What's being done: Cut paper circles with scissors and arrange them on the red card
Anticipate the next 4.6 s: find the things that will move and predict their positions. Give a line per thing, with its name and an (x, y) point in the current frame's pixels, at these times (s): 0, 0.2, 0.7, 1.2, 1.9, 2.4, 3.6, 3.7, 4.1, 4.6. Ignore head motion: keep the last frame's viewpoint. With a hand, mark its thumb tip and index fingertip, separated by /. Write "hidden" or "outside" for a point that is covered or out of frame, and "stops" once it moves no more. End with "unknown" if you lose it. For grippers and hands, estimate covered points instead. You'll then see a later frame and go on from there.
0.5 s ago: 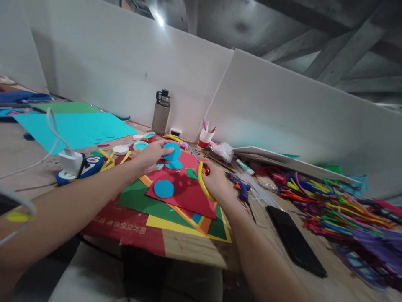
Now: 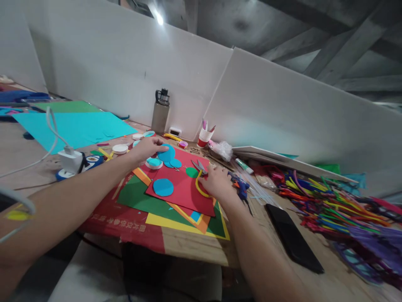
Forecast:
blue paper circle: (166, 154) (171, 158) (178, 162) (177, 161) (179, 160) (181, 159) (181, 158) (180, 157) (182, 155) (184, 159)
white lid with turquoise insert: (154, 163) (154, 163) (154, 163) (161, 160) (172, 162) (176, 159) (174, 159) (173, 158) (171, 156) (156, 160)
left hand: (171, 148)/(167, 148) (175, 154)/(171, 153) (166, 149)/(160, 150) (155, 157)/(156, 157) (180, 152)/(180, 156) (183, 157)/(187, 155) (180, 153)/(185, 154) (178, 148)/(185, 153) (172, 144)/(177, 151) (161, 146)/(154, 151)
right hand: (199, 177)/(205, 168) (175, 174)/(184, 148) (173, 170)/(177, 160) (173, 169)/(179, 154) (177, 168)/(181, 152) (180, 168)/(182, 150) (179, 167)/(183, 148) (177, 167)/(183, 148) (177, 162)/(183, 151) (178, 164)/(188, 155)

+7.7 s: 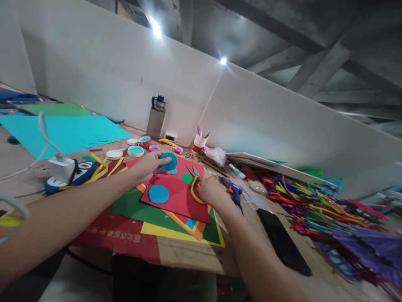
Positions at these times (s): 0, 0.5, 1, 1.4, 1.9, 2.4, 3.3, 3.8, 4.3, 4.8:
yellow and red handled scissors: (196, 181) (205, 170) (192, 175) (191, 177) (191, 179) (191, 178) (196, 174) (201, 163) stops
blue paper circle: (168, 161) (170, 163) (173, 166) (173, 167) (172, 169) (171, 168) (168, 169) (171, 166) hidden hidden
green paper circle: (187, 179) (187, 179) (187, 179) (187, 179) (187, 179) (187, 179) (187, 179) (183, 172) (178, 170) (178, 166)
left hand: (172, 159)/(172, 158) (175, 156)/(174, 158) (180, 163)/(180, 162) (180, 163)/(180, 164) (179, 166)/(178, 167) (180, 165)/(177, 166) (170, 166)/(171, 165) (173, 161)/(176, 162) (181, 170)/(184, 167) (179, 167)/(183, 162)
right hand: (199, 187)/(202, 181) (204, 177)/(204, 162) (192, 184)/(188, 169) (184, 184)/(186, 172) (185, 185)/(186, 173) (186, 184)/(187, 175) (192, 178)/(192, 170) (192, 170)/(193, 161) unknown

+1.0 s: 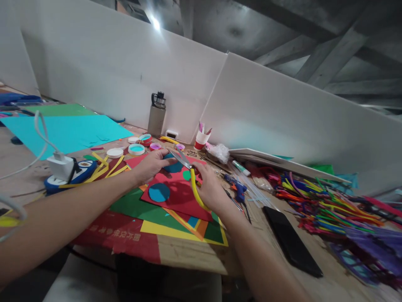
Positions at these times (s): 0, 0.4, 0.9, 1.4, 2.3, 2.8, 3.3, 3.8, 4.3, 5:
yellow and red handled scissors: (192, 172) (190, 173) (190, 176) (190, 175) (197, 171) (201, 159) (200, 159) (198, 159) stops
green paper circle: (187, 175) (187, 175) (187, 175) (187, 175) (187, 175) (183, 169) (177, 167) (177, 163) stops
left hand: (179, 159)/(180, 158) (180, 160)/(180, 161) (178, 163)/(179, 164) (180, 162)/(177, 163) (170, 164)/(171, 162) (173, 158)/(176, 159) (182, 168)/(184, 163) (179, 164)/(183, 159) stops
right hand: (193, 181)/(189, 165) (185, 181)/(187, 169) (185, 182)/(187, 170) (187, 181)/(188, 172) (194, 175)/(193, 167) (193, 167)/(194, 158) unknown

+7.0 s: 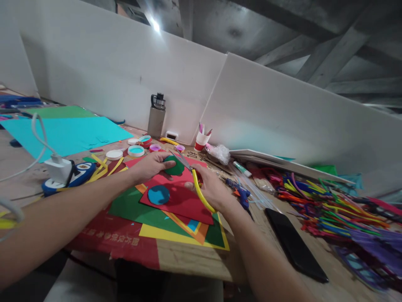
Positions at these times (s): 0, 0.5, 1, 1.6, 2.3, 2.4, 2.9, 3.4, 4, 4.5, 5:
yellow and red handled scissors: (193, 174) (192, 174) (191, 174) (192, 174) (191, 175) (191, 175) (191, 176) (191, 177) (191, 177) (199, 163) (203, 166)
green paper circle: (174, 165) (173, 166) (172, 167) (173, 167) (173, 170) (173, 170) (173, 171) (172, 171) (171, 172) (175, 173) (183, 171)
left hand: (179, 162)/(180, 165) (179, 166)/(180, 165) (180, 166)/(180, 167) (179, 167)/(181, 167) (181, 170)/(180, 172) (180, 170)/(180, 171) (179, 171)/(179, 173) (176, 172)/(178, 173) (175, 174)/(177, 173) (180, 174)/(177, 173) (188, 171)/(185, 171)
right hand: (184, 183)/(187, 169) (183, 185)/(187, 168) (184, 185)/(187, 170) (184, 186)/(188, 169) (184, 186)/(187, 172) (184, 186)/(187, 172) (184, 186)/(188, 171) (185, 187)/(189, 172) (186, 186)/(190, 173) (184, 174)/(192, 161) (189, 169)/(198, 162)

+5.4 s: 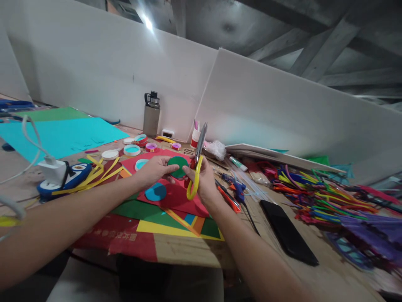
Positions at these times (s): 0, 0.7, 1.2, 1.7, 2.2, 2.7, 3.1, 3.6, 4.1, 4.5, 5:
yellow and red handled scissors: (197, 163) (189, 168) (186, 169) (186, 167) (186, 168) stops
green paper circle: (178, 167) (169, 159) (167, 157) (167, 158) (167, 159) (167, 159) (167, 159) (169, 161) (168, 162) (167, 162) (167, 165)
left hand: (183, 166)/(181, 168) (174, 155)/(175, 158) (174, 153)/(173, 155) (173, 153)/(174, 155) (173, 153)/(173, 158) (174, 154)/(174, 157) (174, 155)/(174, 157) (175, 158)/(174, 161) (174, 159)/(174, 162) (174, 160)/(175, 161) (174, 164)/(174, 167)
right hand: (182, 166)/(191, 159) (179, 174)/(186, 159) (177, 177)/(181, 163) (178, 175)/(179, 171) (179, 174)/(179, 173) (180, 173)/(180, 175) (180, 175)/(182, 175) (181, 174)/(183, 176) (180, 177)/(184, 179) stops

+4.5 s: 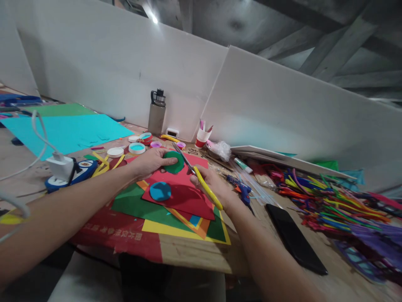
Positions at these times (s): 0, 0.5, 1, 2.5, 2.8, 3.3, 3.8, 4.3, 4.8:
green paper circle: (173, 162) (173, 164) (172, 168) (169, 169) (170, 165) stops
left hand: (181, 159)/(181, 160) (180, 164)/(180, 167) (179, 168)/(177, 170) (175, 171)/(173, 172) (179, 167)/(176, 167) (183, 162)/(180, 161) (184, 164)/(183, 162) (183, 165)/(182, 165) (182, 166)/(181, 165)
right hand: (187, 177)/(190, 180) (186, 179)/(191, 182) (186, 183)/(190, 184) (185, 185)/(188, 183) (184, 181)/(187, 180) (187, 176)/(188, 178) stops

